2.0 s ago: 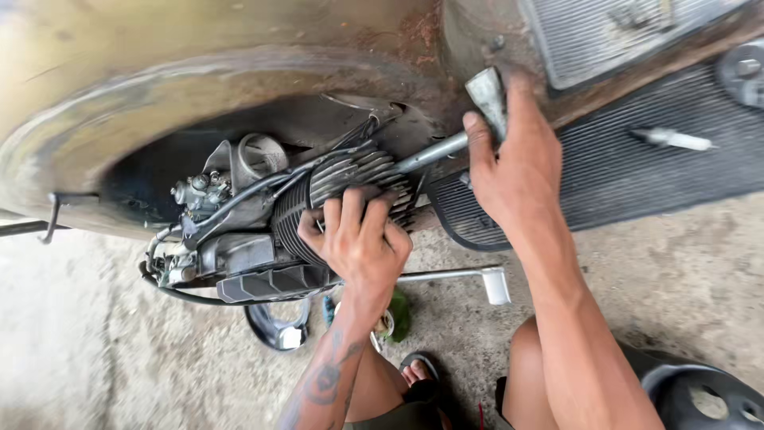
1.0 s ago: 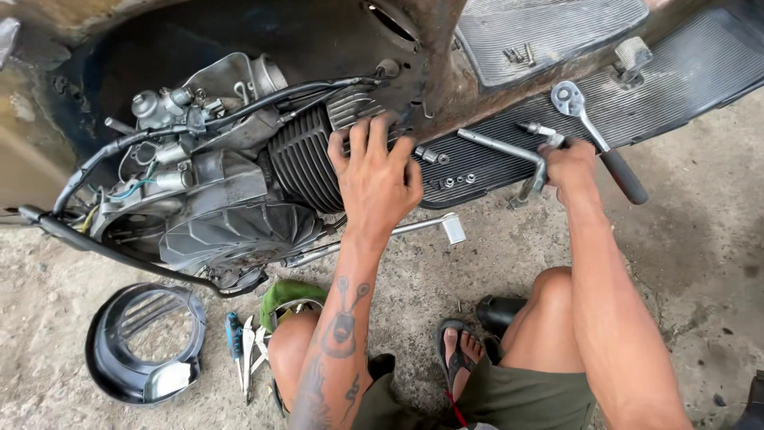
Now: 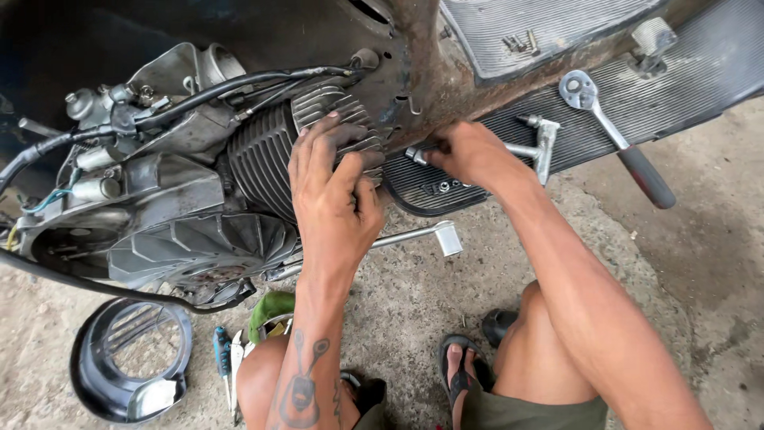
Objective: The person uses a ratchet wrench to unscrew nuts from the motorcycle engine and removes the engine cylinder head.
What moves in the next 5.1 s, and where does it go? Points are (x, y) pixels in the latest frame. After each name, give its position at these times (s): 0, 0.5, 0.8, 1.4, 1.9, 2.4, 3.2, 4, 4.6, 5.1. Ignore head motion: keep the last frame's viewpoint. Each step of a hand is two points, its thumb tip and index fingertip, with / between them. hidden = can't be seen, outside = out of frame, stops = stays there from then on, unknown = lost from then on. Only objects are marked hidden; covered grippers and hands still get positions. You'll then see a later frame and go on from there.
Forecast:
ratchet wrench with black and red handle: (617, 139) (617, 139) (617, 139) (617, 139) (617, 139) (617, 139) (617, 139) (617, 139) (619, 137) (585, 132)
chrome socket: (417, 155) (411, 123) (383, 105) (373, 112) (374, 114) (371, 110) (370, 110) (421, 115) (456, 139) (428, 137)
left hand: (352, 173)/(379, 167) (338, 159)/(375, 163) (341, 164)/(374, 166) (320, 145)/(355, 146) (331, 147)/(355, 153) (335, 150)/(359, 154) (330, 149)/(359, 154) (419, 150)/(415, 97) (470, 153)/(463, 125) (412, 136)/(437, 127)
right hand: (432, 167)/(431, 160) (421, 139)/(419, 126) (375, 112)/(378, 103) (372, 113)/(367, 128) (373, 111)/(374, 126) (370, 108)/(371, 129) (370, 111)/(368, 131) (420, 111)/(433, 132) (594, 117)/(605, 111) (699, 67)/(594, 92)

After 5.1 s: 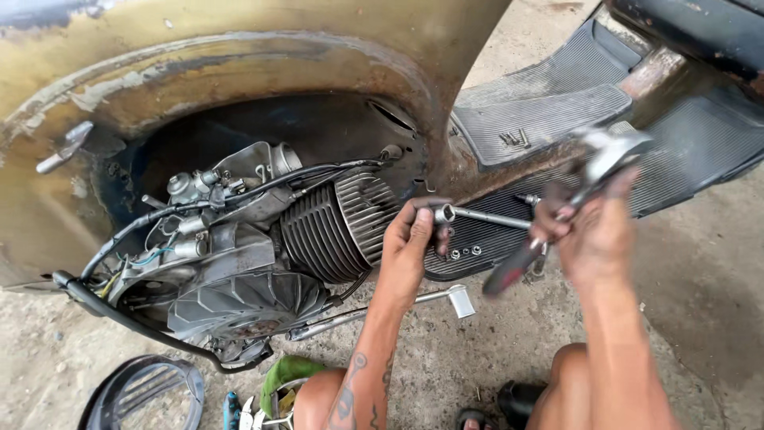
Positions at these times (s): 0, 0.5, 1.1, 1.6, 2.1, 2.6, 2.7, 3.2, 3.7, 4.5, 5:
ratchet wrench with black and red handle: (563, 213) (466, 277) (507, 285) (543, 282) (581, 254) (568, 245) (570, 246) (572, 243) (541, 241) (522, 241) (524, 244)
chrome socket: (443, 214) (400, 215) (424, 243) (476, 245) (464, 225) (454, 210) (461, 209) (442, 214) (424, 219) (440, 212) (423, 220)
chrome socket: (593, 140) (430, 212) (459, 216) (488, 212) (461, 215) (439, 217) (442, 217) hidden hidden hidden hidden
left hand: (430, 213)/(449, 206) (377, 214)/(393, 202) (435, 233)/(431, 213) (478, 226)/(481, 221) (425, 228)/(419, 226) (464, 228)/(465, 211) (469, 226)/(473, 206) (449, 218)/(436, 204) (431, 229)/(415, 222) (445, 215)/(440, 215) (439, 226)/(431, 221)
right hand: (640, 169)/(569, 183) (479, 202)/(451, 256) (487, 204)/(478, 248) (524, 196)/(512, 241) (595, 169)/(570, 204) (595, 165)/(564, 196) (600, 166)/(566, 194) (604, 165)/(572, 190) (561, 163)/(532, 191) (542, 165)/(511, 192) (548, 167)/(516, 194)

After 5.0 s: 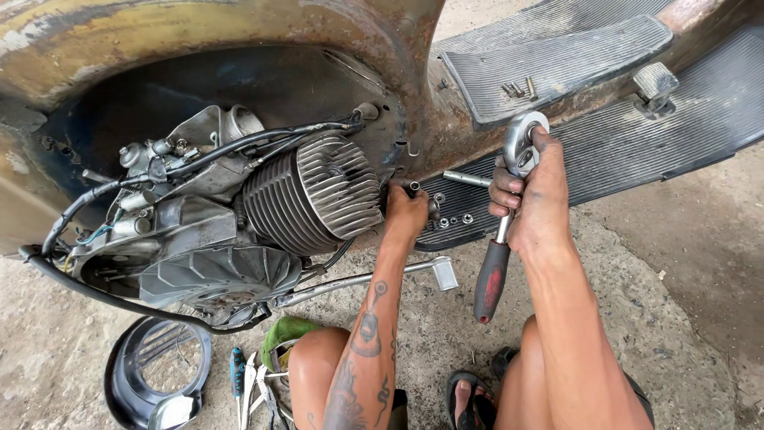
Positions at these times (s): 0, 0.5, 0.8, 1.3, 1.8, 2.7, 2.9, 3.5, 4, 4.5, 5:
ratchet wrench with black and red handle: (505, 222) (566, 211) (585, 219) (498, 260) (438, 274) (424, 262) (439, 245) (427, 228) (458, 212) (457, 211) (453, 205)
chrome socket: (413, 188) (500, 230) (523, 208) (432, 174) (355, 208) (364, 180) (398, 159) (395, 145) (458, 116) (444, 117) (458, 92)
white spark plug: (535, 162) (535, 162) (537, 150) (513, 146) stops
left hand: (430, 193)/(423, 188) (499, 211)/(505, 206) (520, 191)/(527, 184) (435, 186)/(426, 151) (353, 209)/(363, 189) (366, 202)/(350, 173) (411, 212)/(403, 180) (413, 202)/(427, 185) (429, 215)/(441, 204) (409, 217)/(422, 205) (486, 16)/outside
right hand: (540, 130)/(501, 163) (644, 130)/(602, 154) (658, 133)/(619, 157) (491, 163)/(471, 211) (416, 190)/(406, 241) (397, 201)/(402, 175) (418, 181)/(428, 158) (414, 164)/(418, 149) (479, 147)/(476, 141) (468, 142)/(465, 137) (459, 144)/(464, 124)

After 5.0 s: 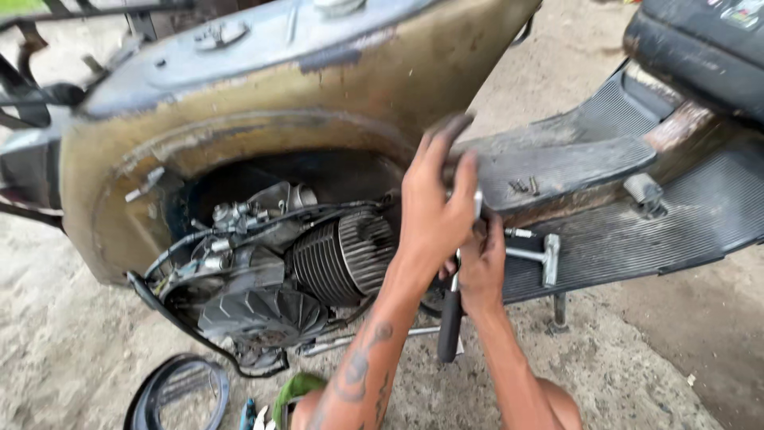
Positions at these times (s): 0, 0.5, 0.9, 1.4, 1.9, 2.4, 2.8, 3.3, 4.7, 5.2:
ratchet wrench with black and red handle: (457, 272) (472, 247) (468, 249) (483, 154) (481, 183) (426, 289) (433, 292) (414, 300) (425, 300) (423, 300)
chrome socket: (465, 188) (477, 169) (483, 163) (503, 29) (483, 48) (395, 214) (404, 222) (399, 233) hidden hidden
left hand: (469, 152)/(474, 117) (480, 65)/(471, 5) outside outside (461, 52)/outside (351, 239)/(360, 221) (349, 240)/(361, 222) (351, 238)/(362, 221) (342, 243)/(352, 224) (343, 244)/(350, 227)
right hand: (462, 225)/(468, 211) (492, 200)/(493, 192) (495, 198)/(495, 189) (514, 66)/(514, 64) (507, 86)/(504, 77) (415, 230)/(424, 217) (411, 241)/(419, 228) (416, 251)/(416, 241) (417, 266)/(417, 250) (417, 269)/(415, 254)

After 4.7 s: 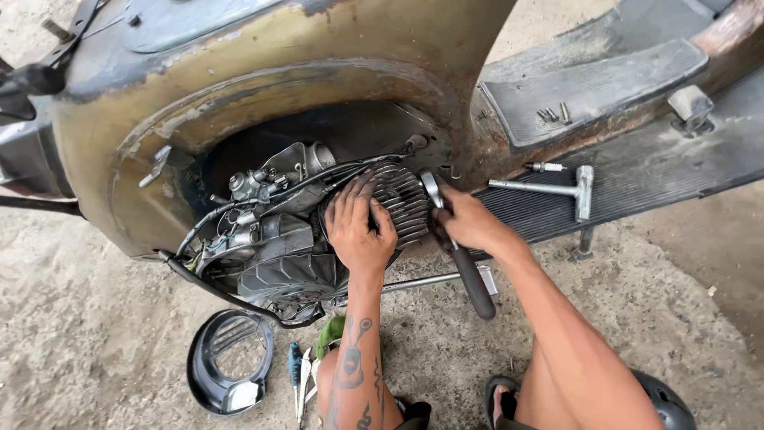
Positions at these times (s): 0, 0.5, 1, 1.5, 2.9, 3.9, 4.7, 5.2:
ratchet wrench with black and red handle: (455, 244) (453, 244) (435, 207) (451, 244) (453, 240) stops
left hand: (370, 199)/(378, 179) (371, 200)/(376, 182) (368, 200)/(375, 180) (367, 200)/(377, 180) (405, 184)/(411, 162) (415, 184)/(423, 148) (418, 183)/(420, 135) (418, 182)/(419, 134)
right hand: (444, 211)/(442, 194) (445, 214)/(441, 199) (428, 174)/(437, 182) (438, 206)/(439, 191) (438, 202)/(436, 199) (437, 194)/(436, 187) (435, 202)/(439, 187) (437, 206)/(451, 181)

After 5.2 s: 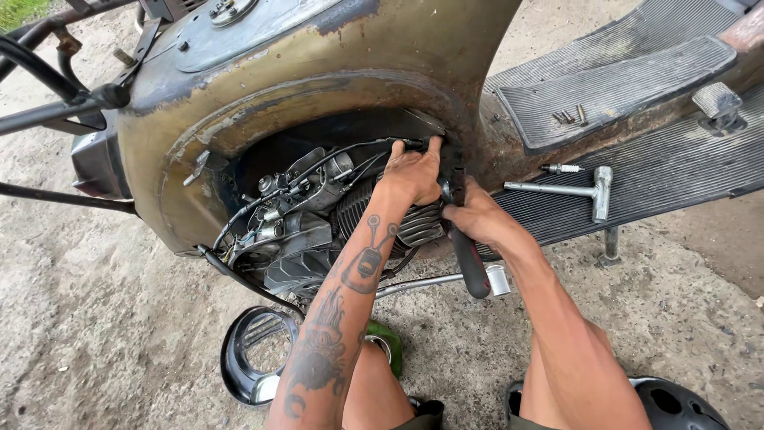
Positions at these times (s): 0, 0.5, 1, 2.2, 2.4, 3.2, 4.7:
ratchet wrench with black and red handle: (460, 235) (461, 234) (456, 238) (459, 222) (461, 215) (459, 249) (461, 260)
left hand: (429, 185)/(431, 140) (435, 196)/(442, 155) (427, 176)/(436, 165) (433, 172)/(434, 157) (434, 170)/(433, 157) (434, 173)/(433, 152) (458, 158)/(448, 169)
right hand: (447, 207)/(462, 183) (450, 202)/(456, 193) (444, 239)/(461, 213) (457, 212)/(453, 214) (456, 205)/(454, 206) (457, 265)/(457, 241) (462, 260)/(461, 258)

